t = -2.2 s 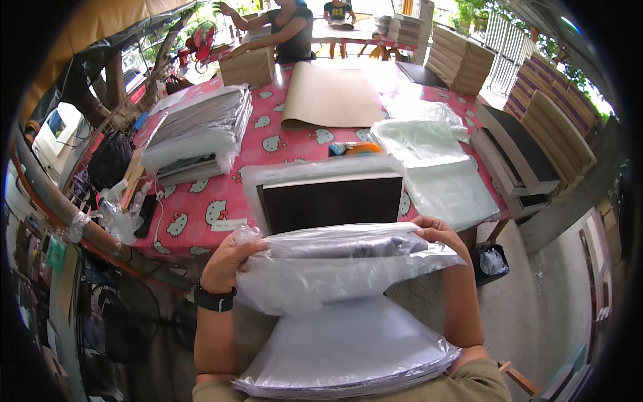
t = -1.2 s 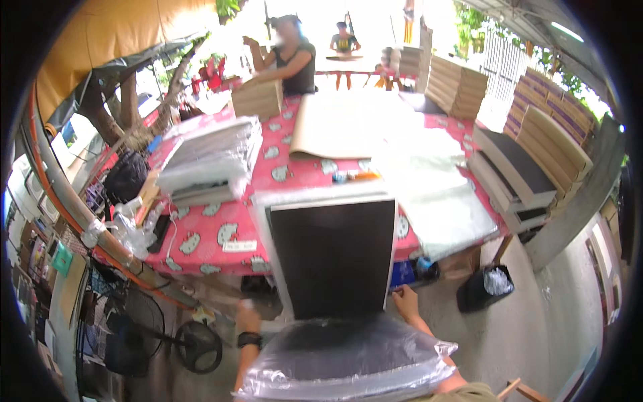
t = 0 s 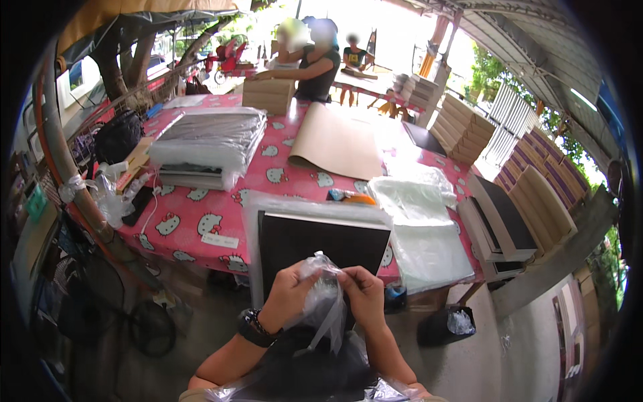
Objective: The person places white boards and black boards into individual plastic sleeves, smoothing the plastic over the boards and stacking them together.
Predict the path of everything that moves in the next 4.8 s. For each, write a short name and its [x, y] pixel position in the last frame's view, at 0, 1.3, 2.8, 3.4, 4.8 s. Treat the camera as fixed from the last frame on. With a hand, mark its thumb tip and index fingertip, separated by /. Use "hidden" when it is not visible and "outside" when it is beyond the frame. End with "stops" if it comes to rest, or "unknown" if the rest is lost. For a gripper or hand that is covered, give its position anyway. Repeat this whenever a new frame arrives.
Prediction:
clear plastic sleeve: [323, 296] [318, 282] [289, 300] [307, 336] [339, 286]
left hand: [323, 273]/[326, 273] [320, 269]/[326, 277] [325, 315]/[322, 294] [213, 264]/[235, 256] [256, 256]/[256, 228]
right hand: [339, 276]/[338, 276] [338, 279]/[337, 281] [320, 302]/[315, 299] [363, 366]/[352, 368] [394, 270]/[394, 255]

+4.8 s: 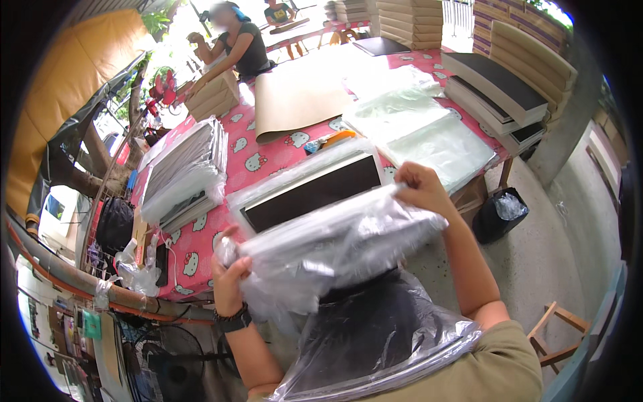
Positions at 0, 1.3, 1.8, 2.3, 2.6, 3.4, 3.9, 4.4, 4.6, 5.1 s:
black and white board: [321, 206] [333, 242] [334, 251] [334, 259] [367, 318] [361, 335] stops
clear plastic sleeve: [332, 246] [317, 217] [321, 231] [334, 260] [371, 318] [363, 337] stops
clear plastic sleeve: hidden hidden hidden hidden hidden [279, 270] [306, 252] [308, 249] [304, 246] [315, 255]
left hand: [251, 256]/[241, 230] [241, 230]/[235, 212] [238, 241]/[232, 230] [282, 302]/[288, 303] [315, 309]/[318, 317] [253, 227]/[281, 199] [310, 235]/[313, 231] [308, 237]/[313, 237] [309, 234]/[312, 233] [294, 235]/[310, 240]
right hand: [397, 193]/[389, 178] [369, 178]/[361, 153] [392, 192]/[394, 181] [407, 245]/[398, 242] [402, 261]/[403, 257] [361, 289]/[360, 287] [329, 225]/[330, 231] [326, 233]/[329, 237] [325, 235]/[328, 238] [329, 231]/[335, 238]

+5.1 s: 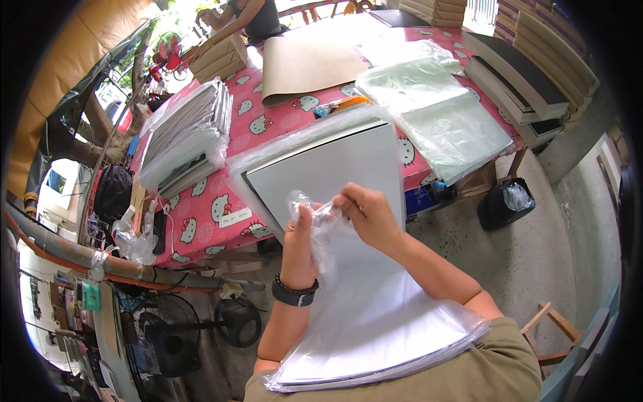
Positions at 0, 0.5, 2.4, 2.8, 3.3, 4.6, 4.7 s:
black and white board: [332, 181] [332, 181] [339, 218] [339, 229] [348, 244] [365, 318] [365, 318]
clear plastic sleeve: [320, 226] [339, 220] [333, 199] [338, 229] [347, 244] [364, 334] [364, 334]
clear plastic sleeve: hidden hidden hidden hidden hidden [296, 274] [275, 260]
left hand: [299, 204]/[316, 210] [233, 242]/[242, 242] [238, 204]/[238, 203] [289, 261]/[292, 265] [291, 273]/[280, 264] [286, 276]/[292, 262] [268, 257]/[273, 243]
right hand: [337, 201]/[342, 209] [432, 132]/[423, 141] [409, 152]/[407, 155] [415, 229]/[408, 221] [407, 221]/[407, 213] [377, 297]/[359, 287] [373, 285]/[362, 274]

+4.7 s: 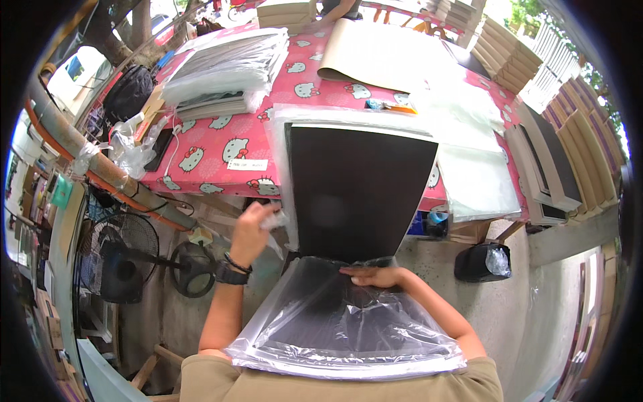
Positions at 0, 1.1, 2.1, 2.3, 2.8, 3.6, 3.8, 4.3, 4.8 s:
black and white board: [357, 191] [357, 191] [357, 191] [357, 191] [357, 191] [386, 216] [373, 239] [345, 302] [354, 319]
clear plastic sleeve: [273, 223] [386, 200] [450, 254] [446, 257] [441, 276] [452, 211] [482, 233] [378, 305] [392, 320]
left hand: [267, 218]/[278, 205] [341, 186]/[343, 191] [349, 245]/[350, 205] [223, 188]/[262, 183] [201, 191]/[236, 168] [275, 180]/[272, 175] [274, 207]/[280, 208] [298, 262]/[299, 262] [283, 263]/[283, 257]
right hand: [354, 283]/[343, 270] [358, 196]/[358, 201] [358, 214]/[356, 211] [381, 297]/[374, 288] [430, 280]/[412, 277] [457, 205]/[454, 205] [450, 230]/[444, 222] [398, 271]/[395, 264] [387, 280]/[382, 278]

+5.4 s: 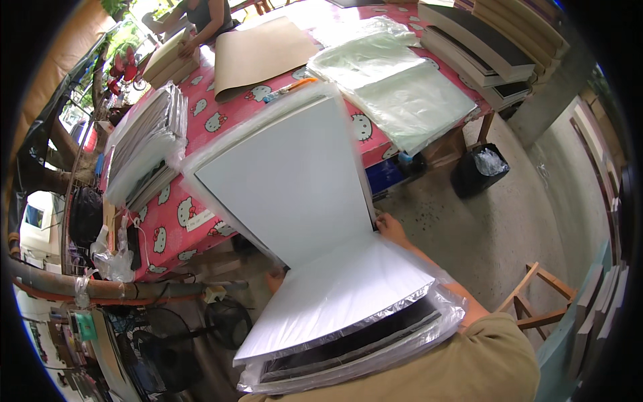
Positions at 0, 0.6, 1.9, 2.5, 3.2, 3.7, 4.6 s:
black and white board: [342, 291] [347, 306] [322, 310] stops
clear plastic sleeve: [344, 294] [345, 304] [317, 324] stops
clear plastic sleeve: hidden [416, 107] [412, 109] [390, 147] [296, 218] [291, 227] [288, 222]
left hand: [278, 269]/[275, 273] [297, 291]/[304, 281] [279, 264]/[275, 264] [276, 245]/[250, 205] [251, 200]/[252, 201] [260, 202]/[263, 189] [231, 206]/[252, 199]
right hand: [375, 224]/[377, 221] [355, 266]/[346, 262] [413, 110]/[416, 109] [324, 213]/[323, 207] [277, 178]/[279, 175] [278, 199]/[284, 201] [294, 186]/[285, 193]

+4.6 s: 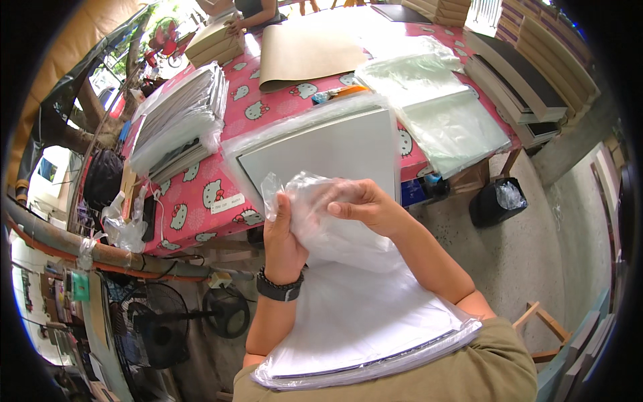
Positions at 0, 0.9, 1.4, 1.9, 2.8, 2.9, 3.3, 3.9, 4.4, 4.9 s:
black and white board: [327, 166] [327, 166] [327, 166] [327, 166] [342, 240] [344, 245] [347, 246] [372, 290] [360, 311] [360, 311]
clear plastic sleeve: [332, 221] [308, 275] [367, 232] [346, 252] [337, 246] [338, 248] [347, 247] [373, 295] [362, 320] [362, 320]
clear plastic sleeve: hidden hidden hidden hidden hidden hidden hidden hidden [203, 266] [313, 225]
left hand: [272, 196]/[294, 193] [266, 263]/[293, 253] [255, 277]/[267, 262] [235, 258]/[223, 272] [242, 227]/[245, 229] [263, 235]/[267, 234] [279, 240]/[279, 236] [303, 256]/[294, 255] [152, 241]/[153, 225] [306, 195]/[315, 166]
right hand: [343, 187]/[332, 192] [381, 288]/[372, 280] [446, 222]/[423, 234] [452, 180]/[418, 185] [415, 196]/[405, 189] [414, 210]/[408, 208] [410, 211]/[404, 209] [398, 227]/[399, 220] [426, 300]/[389, 312] [333, 209]/[327, 202]

